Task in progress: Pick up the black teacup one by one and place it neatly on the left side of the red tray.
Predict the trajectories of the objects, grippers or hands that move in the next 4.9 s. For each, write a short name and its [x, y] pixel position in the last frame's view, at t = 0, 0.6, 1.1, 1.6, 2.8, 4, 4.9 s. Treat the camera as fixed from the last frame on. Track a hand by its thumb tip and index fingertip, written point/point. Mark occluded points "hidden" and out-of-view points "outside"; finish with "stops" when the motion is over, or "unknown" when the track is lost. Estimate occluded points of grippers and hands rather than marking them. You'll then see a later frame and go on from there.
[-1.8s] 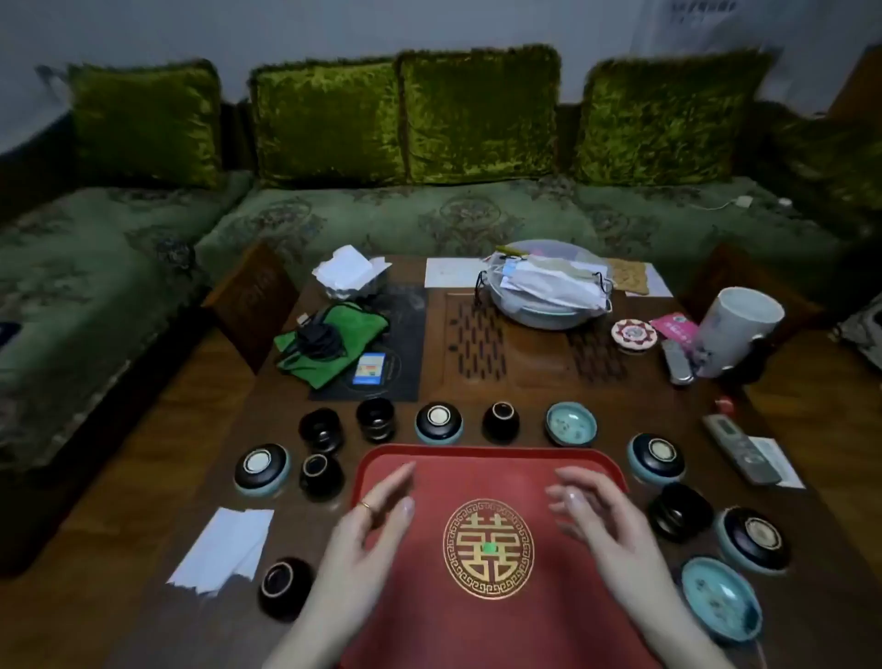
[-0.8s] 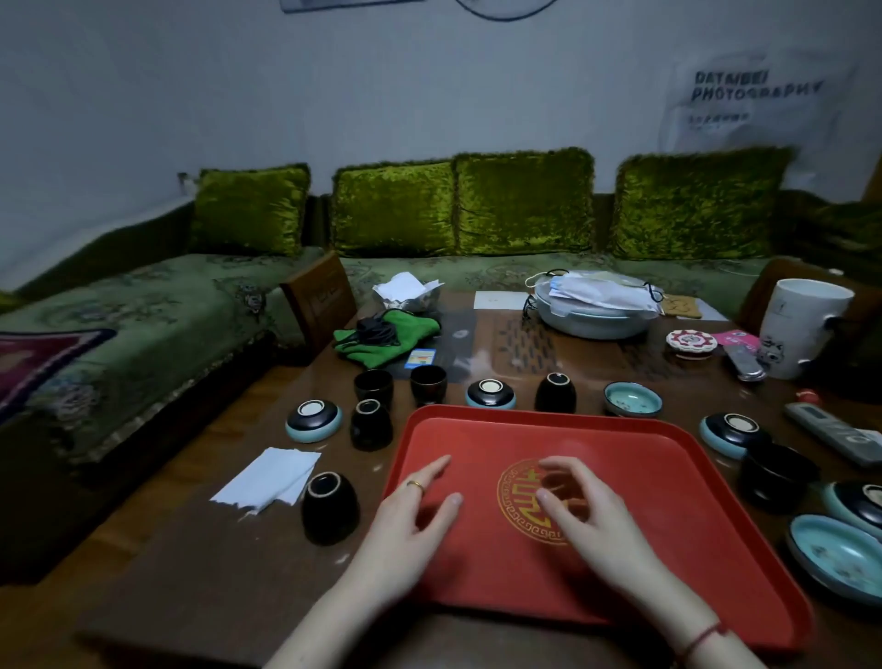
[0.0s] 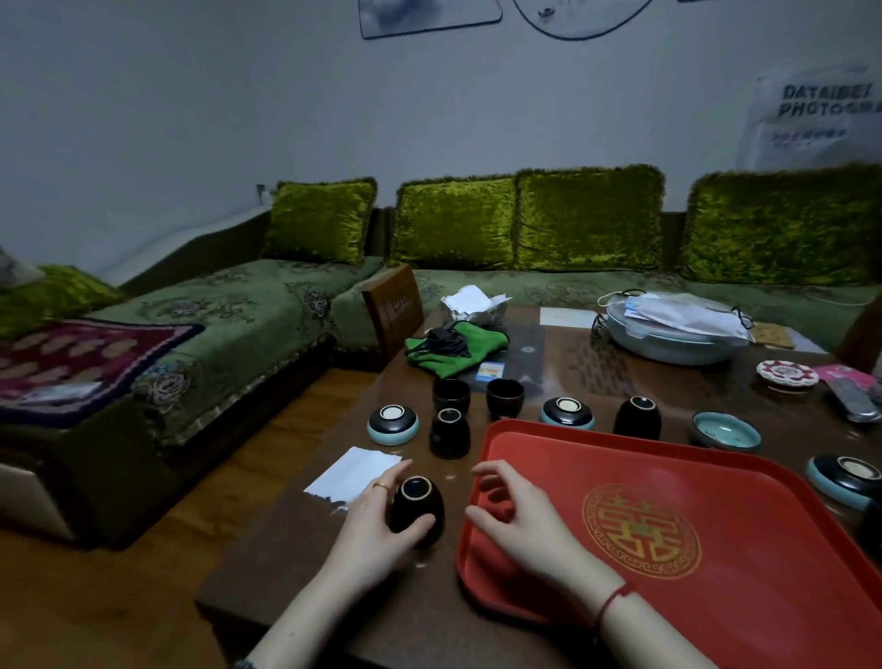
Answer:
black teacup: [416, 508] [429, 445] [518, 412] [523, 425] [522, 428] [518, 434] [518, 434]
black teacup: [449, 432] [449, 432] [449, 432] [449, 432] [449, 432] [448, 429] [566, 416]
left hand: [433, 514]/[412, 454] [442, 445]/[428, 419] [494, 404]/[508, 405] [503, 427]/[506, 412] [490, 439]/[489, 412] [462, 442]/[447, 410] [489, 459]/[482, 434]
right hand: [463, 507]/[466, 472] [461, 496]/[473, 439] [515, 436]/[531, 392] [517, 444]/[532, 405] [516, 439]/[535, 398] [458, 448]/[457, 405] [546, 438]/[565, 395]

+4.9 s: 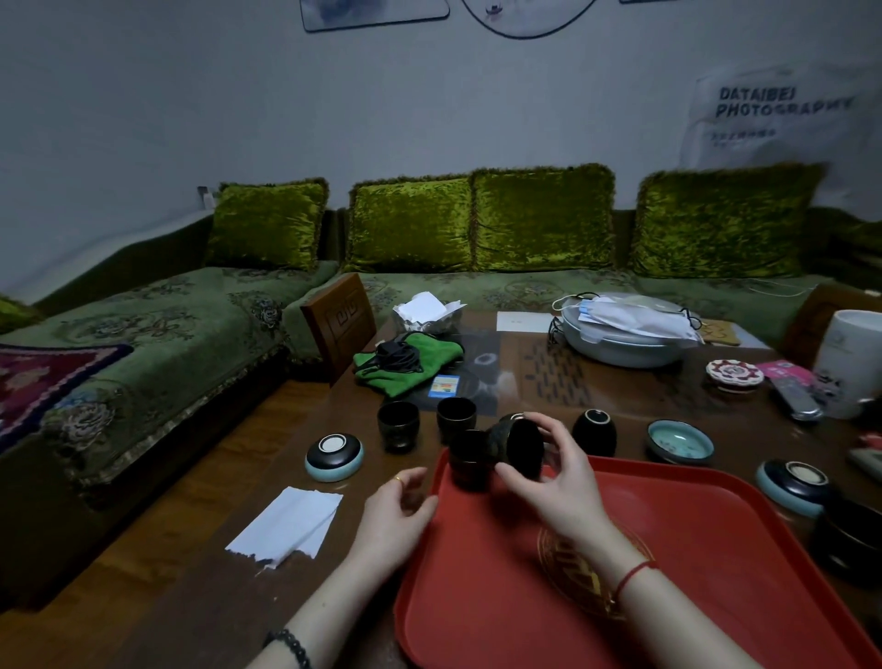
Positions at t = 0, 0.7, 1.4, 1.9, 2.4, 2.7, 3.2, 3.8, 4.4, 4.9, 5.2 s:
black teacup: [515, 446] [528, 465] [524, 463] stops
black teacup: [398, 425] [398, 425] [398, 425] [398, 425] [397, 424] [398, 422] [403, 394] [458, 436] [468, 503] [464, 503] [470, 512]
left hand: [437, 495]/[430, 465] [416, 522]/[424, 488] [429, 512]/[426, 480] [412, 429]/[392, 395] [407, 434]/[384, 386] [409, 436]/[390, 397] [414, 416]/[392, 365] [466, 474]/[444, 415] [478, 542]/[456, 476] [473, 540]/[451, 471] [453, 479]/[440, 434]
right hand: [495, 470]/[514, 422] [509, 481]/[534, 437] [503, 482]/[525, 428] [470, 419]/[486, 370] [419, 419]/[425, 374] [406, 433]/[399, 387] [405, 412]/[404, 354] [466, 466]/[471, 405] [475, 536]/[482, 481] [471, 534]/[478, 481] [489, 486]/[497, 441]

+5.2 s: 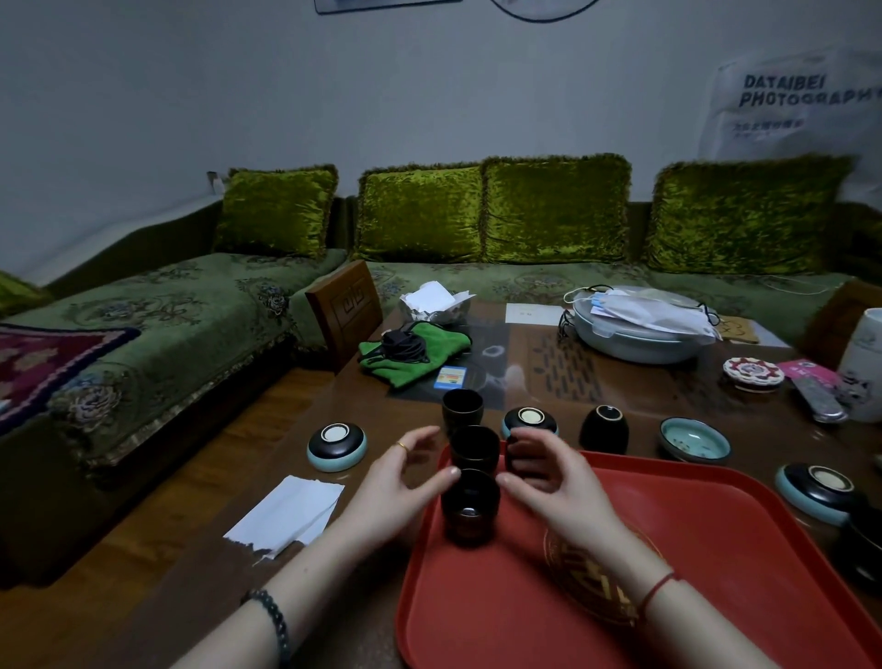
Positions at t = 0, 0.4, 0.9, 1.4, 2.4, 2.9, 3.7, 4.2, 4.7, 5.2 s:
black teacup: [463, 408] [463, 408] [462, 406] [460, 377] [540, 460] [534, 494] [537, 512] stops
left hand: [457, 473]/[445, 426] [446, 410]/[435, 372] [456, 421]/[446, 388] [455, 395]/[445, 364] [534, 483]/[520, 431] [526, 516]/[511, 454] [543, 499]/[524, 437] [601, 438]/[585, 385] [603, 436]/[593, 396] [612, 426]/[601, 394]
right hand: [495, 482]/[504, 435] [493, 410]/[500, 370] [467, 421]/[471, 380] [462, 398]/[467, 357] [541, 488]/[546, 426] [537, 528]/[539, 465] [560, 507]/[568, 451] [618, 441]/[626, 396] [609, 440]/[613, 403] [609, 438]/[617, 395]

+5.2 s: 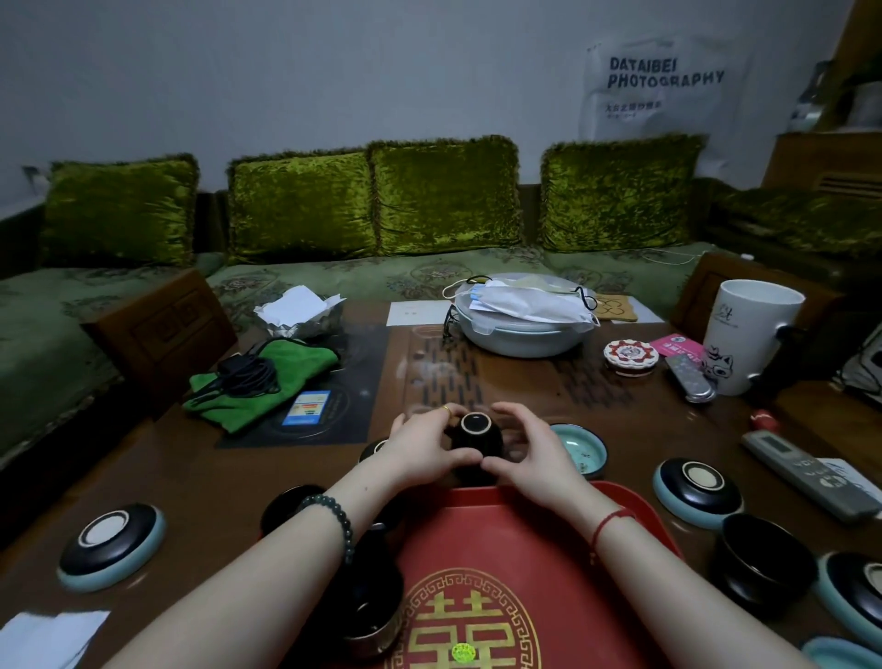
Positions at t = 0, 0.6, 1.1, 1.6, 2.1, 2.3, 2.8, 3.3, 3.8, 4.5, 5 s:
black teacup: [475, 441] [444, 445] [326, 627] outside outside outside outside stops
black teacup: [762, 563] [762, 563] [762, 563] [762, 563] [762, 563] [762, 563] [762, 563] [762, 563] [762, 563] [760, 554] [692, 544]
left hand: [480, 451]/[470, 410] [459, 466]/[446, 409] [312, 663]/[304, 596] outside outside outside outside/[194, 661] outside/[469, 559] [782, 620]/[719, 501] [767, 564]/[721, 501] [684, 555]/[640, 479]
right hand: [479, 465]/[486, 409] [444, 487]/[462, 392] outside/[347, 548] outside outside outside outside/[304, 666] outside/[649, 559] [827, 598]/[843, 487] [761, 584]/[761, 493] [690, 586]/[714, 490]

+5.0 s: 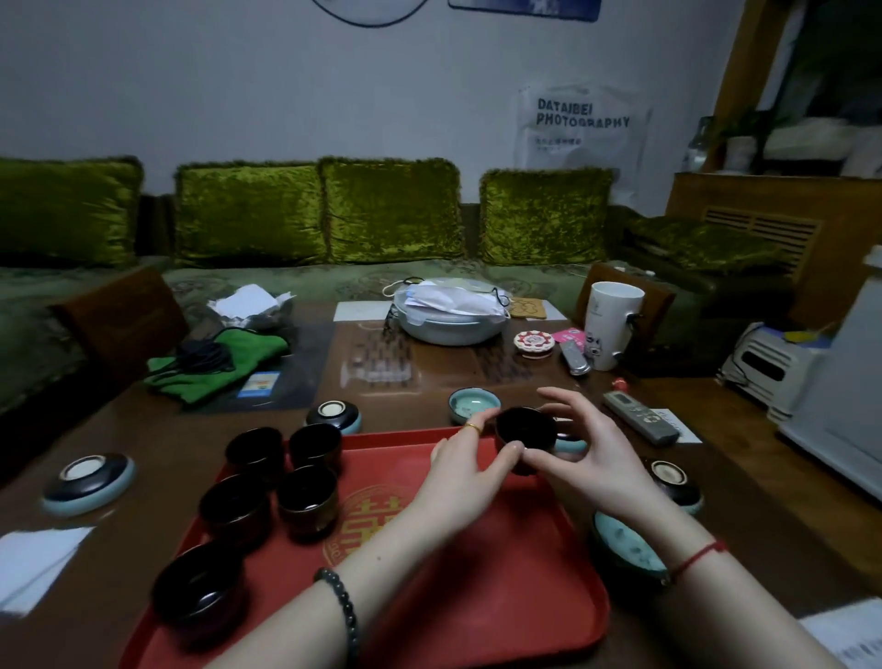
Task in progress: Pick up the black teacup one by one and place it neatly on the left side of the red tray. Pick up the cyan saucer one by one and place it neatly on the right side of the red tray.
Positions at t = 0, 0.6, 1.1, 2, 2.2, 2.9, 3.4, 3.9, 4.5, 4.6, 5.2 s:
black teacup: [525, 435] [330, 492] [288, 562] [276, 574] stops
cyan saucer with black underside: [88, 483] [88, 483] [88, 483] [88, 483] [88, 483] [88, 483] [88, 483] [88, 483] [84, 481] [85, 481] [65, 440]
left hand: [517, 439]/[499, 400] [317, 501]/[313, 447] [275, 573]/[275, 505] [206, 523]/[201, 473] [200, 469]/[195, 429] [236, 450]/[240, 437] [168, 447]/[166, 423] [67, 476]/[43, 434] [91, 495]/[66, 452] [92, 493]/[67, 450] [72, 459]/[51, 406]
right hand: [519, 456]/[532, 394] [321, 519]/[335, 440] [274, 594]/[293, 501] [300, 536]/[312, 470] [319, 474]/[331, 429] [317, 452]/[323, 431] [293, 430]/[302, 393] [135, 450]/[171, 382] [90, 513]/[115, 443] [86, 509]/[116, 439] [63, 464]/[100, 390]

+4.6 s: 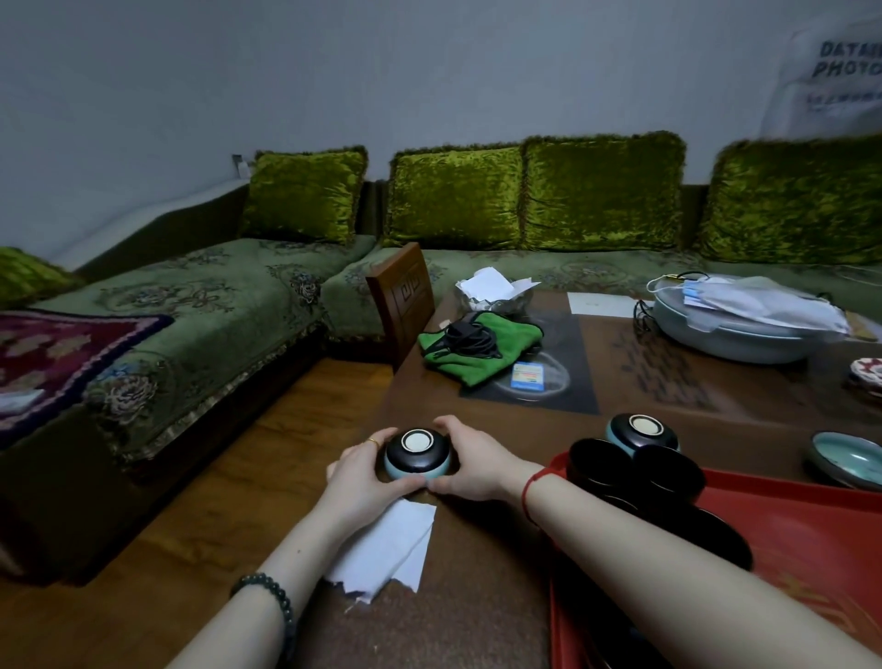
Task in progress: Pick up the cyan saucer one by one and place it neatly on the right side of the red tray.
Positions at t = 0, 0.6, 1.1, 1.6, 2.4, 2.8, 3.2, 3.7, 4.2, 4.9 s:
cyan saucer with black underside: [418, 454] [431, 417] [623, 384] outside [838, 542] [802, 521] [793, 517] stops
left hand: [427, 469]/[397, 419] [438, 438]/[412, 379] [590, 378]/[602, 364] [807, 446]/[848, 464] [816, 575]/[805, 530] [791, 549]/[769, 513] [800, 524]/[727, 487] outside outside outside
right hand: [423, 484]/[433, 415] [435, 443]/[449, 369] [610, 417]/[628, 329] [858, 537]/outside [815, 580]/[838, 483] [783, 555]/[811, 475] [784, 566]/[808, 465] outside outside outside

